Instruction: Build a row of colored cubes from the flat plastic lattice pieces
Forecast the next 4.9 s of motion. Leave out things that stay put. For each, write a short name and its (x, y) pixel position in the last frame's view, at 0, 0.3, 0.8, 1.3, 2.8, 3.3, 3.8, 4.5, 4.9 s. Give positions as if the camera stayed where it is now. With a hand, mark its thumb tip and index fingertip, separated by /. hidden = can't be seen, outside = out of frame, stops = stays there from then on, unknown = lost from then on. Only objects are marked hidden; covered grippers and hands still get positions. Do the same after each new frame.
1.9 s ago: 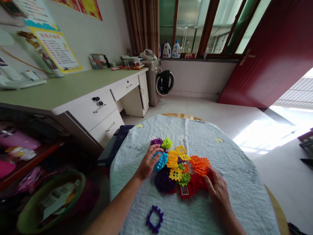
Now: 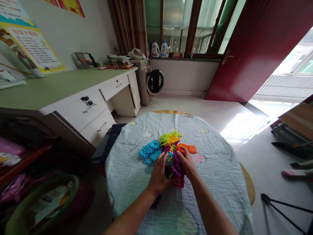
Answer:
pile of colorful plastic lattice pieces: (170, 155) (172, 154) (169, 164) (169, 163) (171, 167) (170, 168) (176, 174) (178, 170) (178, 170)
left hand: (177, 176)/(167, 154) (177, 162)/(170, 145) (153, 163)/(145, 149) (165, 198)/(161, 168) (153, 156)/(147, 146) (156, 153)/(146, 138) (175, 153)/(172, 136) (169, 207)/(166, 170) (169, 183)/(162, 161)
right hand: (178, 151)/(179, 147) (183, 147)/(183, 144) (168, 134)/(167, 132) (164, 149)/(161, 139) (162, 145)/(161, 140) (153, 144)/(157, 135) (177, 138)/(177, 135) (175, 169)/(176, 150) (177, 163)/(174, 159)

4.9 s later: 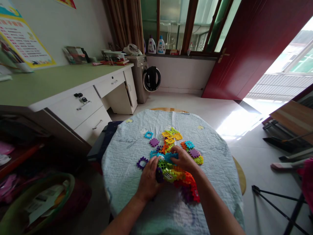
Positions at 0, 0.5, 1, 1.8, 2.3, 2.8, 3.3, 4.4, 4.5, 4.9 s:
pile of colorful plastic lattice pieces: (175, 165) (173, 164) (171, 160) (164, 159) (162, 159) (166, 164) (168, 166) (168, 169) stops
left hand: (166, 177)/(159, 156) (161, 183)/(149, 160) (164, 185)/(163, 161) (146, 157)/(138, 150) (160, 187)/(145, 160) (162, 174)/(154, 156) (156, 157)/(151, 146) (153, 136)/(152, 134) (155, 136)/(154, 137) (162, 130)/(161, 129)
right hand: (174, 159)/(171, 155) (193, 170)/(193, 155) (178, 186)/(178, 160) (172, 140)/(171, 135) (162, 142)/(167, 133) (159, 156)/(157, 146) (183, 148)/(182, 152) (194, 153)/(193, 152) stops

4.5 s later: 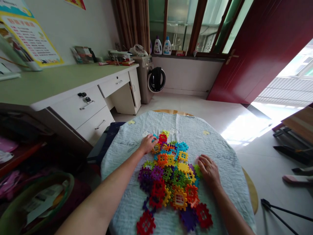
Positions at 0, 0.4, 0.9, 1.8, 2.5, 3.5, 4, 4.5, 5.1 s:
pile of colorful plastic lattice pieces: (170, 176) (170, 178) (171, 180) (175, 186) (172, 182) (172, 177) (171, 176) stops
left hand: (157, 140)/(156, 141) (165, 134)/(164, 132) (167, 152)/(164, 151) (183, 163)/(186, 162) (157, 207)/(159, 181) (159, 197)/(152, 170) (160, 200)/(153, 171) (151, 150)/(147, 142) (150, 191)/(145, 159)
right hand: (199, 162)/(197, 160) (199, 162)/(198, 160) (199, 161)/(198, 160) (200, 161)/(198, 159) (184, 158)/(184, 155) (193, 231)/(196, 189) (185, 186)/(194, 167) (175, 219)/(180, 186) (184, 204)/(190, 175)

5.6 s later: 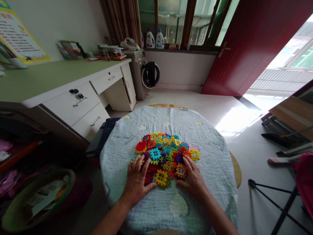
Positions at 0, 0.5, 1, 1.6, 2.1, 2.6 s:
pile of colorful plastic lattice pieces: (165, 159) (162, 159) (160, 162) stops
left hand: (154, 181)/(150, 160) (136, 149)/(135, 145) (136, 150)/(137, 148) (133, 149)/(134, 144) stops
right hand: (178, 180)/(182, 157) (174, 139)/(175, 134) (165, 136)/(165, 138) (139, 140)/(140, 139) (141, 147)/(138, 147) (162, 144)/(160, 146)

